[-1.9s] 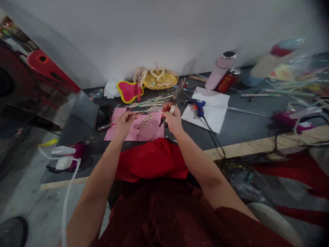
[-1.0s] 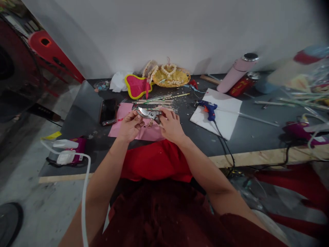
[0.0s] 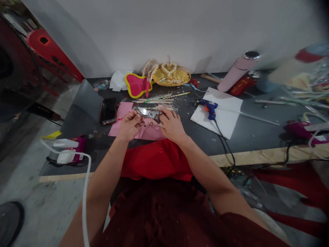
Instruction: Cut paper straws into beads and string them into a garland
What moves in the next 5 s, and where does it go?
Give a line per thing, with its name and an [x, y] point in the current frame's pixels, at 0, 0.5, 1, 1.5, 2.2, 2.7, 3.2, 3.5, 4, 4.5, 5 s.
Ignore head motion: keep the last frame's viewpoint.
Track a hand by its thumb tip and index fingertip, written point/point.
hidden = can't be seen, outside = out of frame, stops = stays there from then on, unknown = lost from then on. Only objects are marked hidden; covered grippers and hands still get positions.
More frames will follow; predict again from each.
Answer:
red-handled pruning shears: [153, 114] [153, 115] [154, 116] [153, 115] [153, 115] [153, 116] [156, 114] [160, 112] [166, 110] [173, 108] [156, 114]
left hand: [142, 115]/[139, 117] [143, 115]/[141, 117] [143, 114]/[142, 117] [143, 115]/[140, 118] [143, 116]/[140, 117] [142, 117]/[141, 118] [142, 115]/[141, 117] [142, 115]/[142, 118] [144, 116]/[145, 119] [147, 118]/[148, 120] [141, 115]/[142, 115]
right hand: [160, 124]/[159, 118] [160, 123]/[159, 112] [163, 126]/[159, 113] [160, 124]/[159, 111] [162, 123]/[160, 111] [159, 124]/[159, 112] [162, 122]/[161, 113] [164, 120]/[162, 110] [165, 113]/[168, 116] [173, 107]/[164, 108] [165, 123]/[160, 117]

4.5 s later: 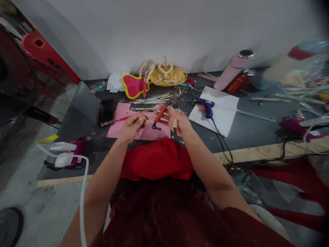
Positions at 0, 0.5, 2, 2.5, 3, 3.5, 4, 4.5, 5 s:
red-handled pruning shears: [170, 108] [154, 115] [152, 116] [151, 115] [151, 115] [154, 116] [163, 112] [167, 112] [169, 110]
left hand: [144, 118]/[145, 120] [138, 115]/[140, 116] [141, 118]/[142, 120] [142, 118]/[143, 119] [141, 118]/[142, 121] [141, 117]/[142, 119] [145, 120]/[144, 120] [137, 122]/[143, 119] [138, 122]/[143, 117]
right hand: [170, 107]/[161, 109] [162, 123]/[158, 117] [158, 123]/[157, 118] [158, 123]/[157, 118] [157, 125]/[157, 110] [162, 123]/[158, 113] [164, 118]/[164, 109] [166, 118]/[171, 107] [167, 117]/[172, 108]

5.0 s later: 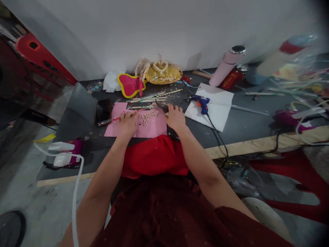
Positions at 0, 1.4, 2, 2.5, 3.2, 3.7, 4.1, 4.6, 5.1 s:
red-handled pruning shears: [165, 108] [164, 108] [174, 103] [172, 102] [166, 100] [151, 111] [148, 111] stops
left hand: [135, 120]/[140, 115] [151, 111]/[149, 112] [146, 114]/[146, 115] [139, 113]/[141, 111] [137, 113]/[137, 112] [136, 111]/[134, 113] [137, 113]/[134, 113] stops
right hand: [164, 115]/[168, 105] [164, 115]/[168, 112] [168, 106]/[170, 105] [169, 102]/[168, 105] [160, 108]/[160, 105] [156, 119]/[153, 114] [155, 120]/[152, 114] [154, 120]/[153, 115] [156, 119]/[153, 108]

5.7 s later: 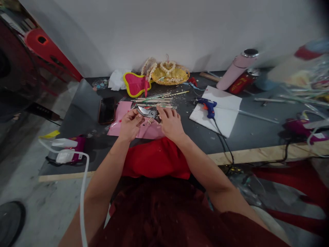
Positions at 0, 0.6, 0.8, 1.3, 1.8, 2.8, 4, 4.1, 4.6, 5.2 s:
red-handled pruning shears: [153, 113] [154, 113] [154, 113] [154, 113] [158, 112] [170, 107] [180, 106] stops
red patterned paper straw: [142, 111] [146, 109] [146, 109] [146, 109] [143, 111] [143, 118] [143, 111] stops
clear plastic wrapper with red strip: [114, 124] [114, 124] [114, 124] [114, 124] [114, 124] [114, 124] hidden hidden [117, 104] [107, 76]
left hand: [143, 115]/[141, 114] [143, 114]/[141, 114] [143, 113]/[141, 115] [144, 115]/[143, 115] [143, 114]/[143, 115] [141, 120]/[144, 116] [132, 109]/[133, 106] [130, 105]/[132, 104] [117, 97]/[120, 95] [99, 72]/[103, 70]
right hand: [161, 119]/[158, 106] [162, 121]/[159, 110] [162, 119]/[159, 107] [162, 118]/[159, 105] [164, 120]/[160, 106] [165, 112]/[168, 111] [169, 111]/[171, 110] stops

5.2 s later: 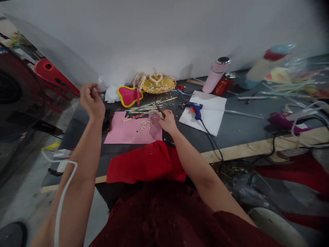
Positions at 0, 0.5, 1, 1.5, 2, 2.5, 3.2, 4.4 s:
red-handled pruning shears: [161, 113] [160, 111] [161, 112] [161, 113] [149, 117] stops
clear plastic wrapper with red strip: [101, 93] [105, 119] [104, 120] [103, 121] [105, 118] stops
left hand: [94, 90]/[97, 88] [126, 110]/[125, 109] unknown
right hand: [159, 118]/[160, 117] [157, 118]/[160, 116] [161, 117]/[161, 115] [161, 119]/[162, 115] [154, 123]/[150, 121] [153, 129]/[149, 128] [142, 125]/[143, 127] [141, 127]/[142, 128]

